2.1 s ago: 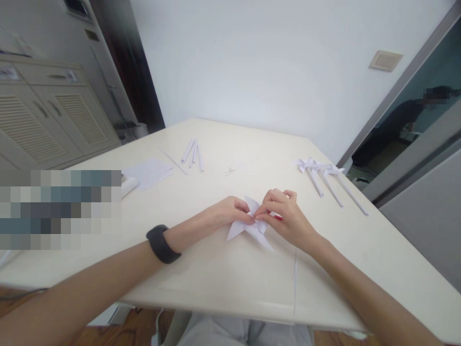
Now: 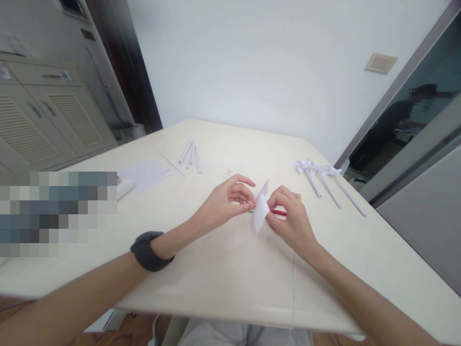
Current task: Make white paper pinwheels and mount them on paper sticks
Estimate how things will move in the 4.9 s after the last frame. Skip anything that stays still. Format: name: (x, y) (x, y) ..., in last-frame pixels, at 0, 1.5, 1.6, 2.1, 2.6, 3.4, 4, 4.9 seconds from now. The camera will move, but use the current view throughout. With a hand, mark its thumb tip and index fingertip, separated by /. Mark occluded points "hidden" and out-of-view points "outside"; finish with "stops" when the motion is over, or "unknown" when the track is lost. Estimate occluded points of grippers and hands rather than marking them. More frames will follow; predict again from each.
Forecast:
left hand: (256, 206)/(256, 189) (260, 206)/(260, 192) (259, 206)/(257, 192) (256, 204)/(253, 191) (255, 204)/(255, 192) (260, 208)/(263, 196) (261, 208)/(261, 195) (258, 213)/(255, 198)
right hand: (265, 207)/(270, 214) (265, 206)/(263, 208) (265, 206)/(264, 209) (269, 202)/(270, 204) (282, 193)/(278, 196) (269, 214)/(266, 216) (271, 213)/(271, 216) (264, 212)/(264, 215)

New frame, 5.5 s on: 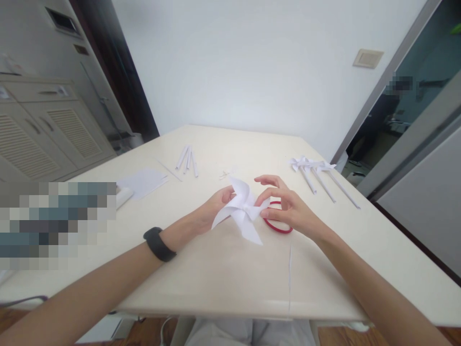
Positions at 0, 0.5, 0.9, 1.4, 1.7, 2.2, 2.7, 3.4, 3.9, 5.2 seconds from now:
white paper pinwheel head: (243, 209) (244, 211) (245, 213) (248, 207) (248, 207) (248, 206) (249, 207) (247, 196) (247, 199) (249, 202)
left hand: (248, 208)/(253, 194) (248, 211)/(249, 202) (250, 210)/(251, 202) (252, 211)/(247, 202) (251, 209)/(245, 200) (250, 208)/(243, 199) (252, 208)/(243, 200) (249, 202)/(242, 196) (250, 202)/(244, 199) (251, 208)/(250, 202)
right hand: (261, 215)/(258, 210) (259, 214)/(258, 217) (267, 198)/(266, 202) (259, 206)/(259, 208) (259, 207)/(258, 208) (259, 206)/(258, 207) (258, 208)/(259, 210) (258, 205)/(258, 198) (250, 220)/(245, 202) (250, 215)/(255, 190)

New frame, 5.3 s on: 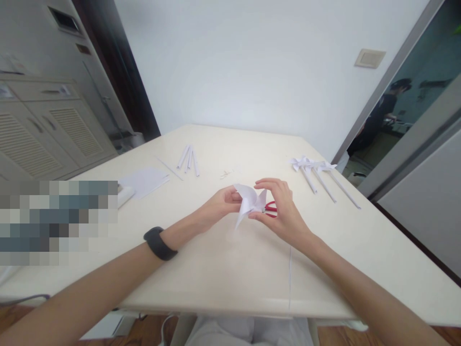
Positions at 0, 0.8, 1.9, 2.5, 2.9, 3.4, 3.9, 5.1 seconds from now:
white paper pinwheel head: (250, 202) (249, 199) (248, 199) (248, 203) (248, 205) (246, 203) (248, 208) (249, 213)
left hand: (252, 207)/(252, 199) (249, 197)/(254, 190) (249, 202)/(252, 192) (248, 205)/(244, 198) (249, 208)/(243, 200) (246, 199)/(247, 198) (250, 211)/(246, 203) (251, 207)/(245, 203)
right hand: (249, 216)/(254, 190) (249, 221)/(254, 186) (255, 213)/(258, 185) (254, 216)/(257, 185) (253, 216)/(257, 185) (254, 218)/(257, 186) (252, 218)/(257, 186) (260, 209)/(251, 205)

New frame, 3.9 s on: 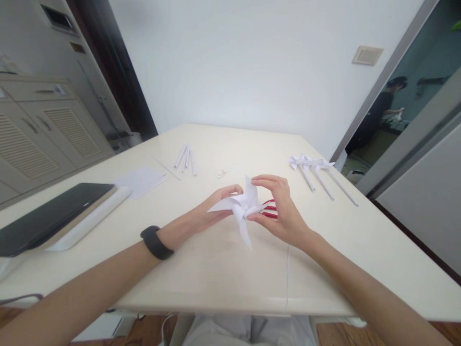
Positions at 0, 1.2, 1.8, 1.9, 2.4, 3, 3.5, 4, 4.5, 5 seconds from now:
left hand: (245, 210)/(242, 202) (247, 206)/(241, 201) (248, 208)/(242, 201) (247, 203)/(241, 202) (246, 202)/(238, 198) (248, 202)/(240, 201) (245, 201)/(238, 197) (242, 200)/(236, 196) (247, 204)/(238, 202) (247, 205)/(243, 201)
right hand: (248, 217)/(252, 185) (256, 207)/(247, 204) (271, 190)/(264, 184) (270, 192)/(264, 184) (272, 187)/(268, 178) (254, 212)/(254, 210) (259, 201)/(257, 204) (266, 189)/(261, 203) (259, 211)/(257, 209) (256, 208)/(256, 207)

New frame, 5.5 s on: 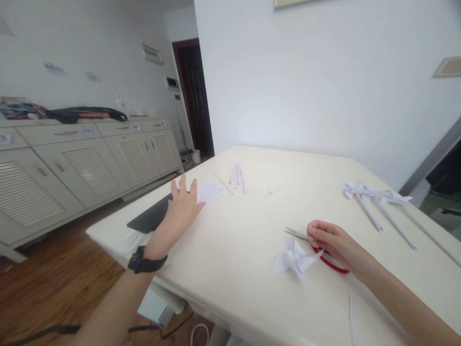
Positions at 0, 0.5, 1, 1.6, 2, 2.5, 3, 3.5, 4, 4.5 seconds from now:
white paper pinwheel head: (295, 259) (295, 259) (295, 259) (295, 259) (293, 258) (296, 259) (306, 223) (295, 227) stops
left hand: (203, 200)/(195, 181) (208, 203)/(206, 184) (273, 216)/(279, 217) (295, 226)/(295, 230) (290, 226)/(292, 229) (291, 226)/(291, 228) (305, 232)/(307, 234) (300, 235)/(301, 233) (306, 232)/(308, 230) (306, 235)/(305, 231)
right hand: (309, 226)/(313, 237) (307, 227)/(309, 236) (315, 229)/(311, 236) (306, 247)/(301, 250) (304, 253)/(296, 250) (308, 250)/(305, 253) (320, 225)/(318, 227) (312, 234)/(309, 238) (319, 231)/(313, 230) (312, 232)/(313, 238)

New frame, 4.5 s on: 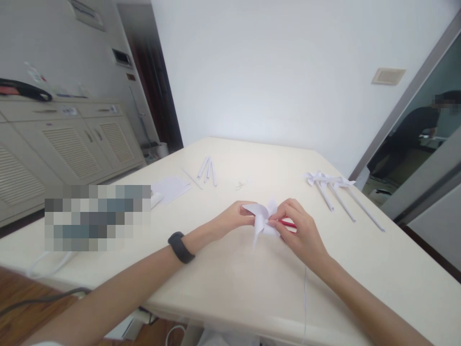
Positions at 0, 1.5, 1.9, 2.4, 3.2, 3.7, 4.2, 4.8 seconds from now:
white paper pinwheel head: (263, 218) (259, 213) (260, 222) (260, 228) (262, 218) (269, 224) (266, 231) (267, 228)
left hand: (266, 223)/(267, 220) (263, 214)/(261, 213) (263, 220)/(266, 216) (268, 225)/(264, 228) (264, 213)/(269, 214) (274, 227)/(278, 226) (273, 233)/(273, 232) (274, 228)/(274, 230)
right hand: (272, 220)/(273, 225) (281, 208)/(280, 203) (274, 218)/(274, 219) (268, 225)/(272, 228) (270, 219)/(271, 204) (279, 222)/(264, 214) (274, 227)/(272, 224) (280, 222)/(275, 209)

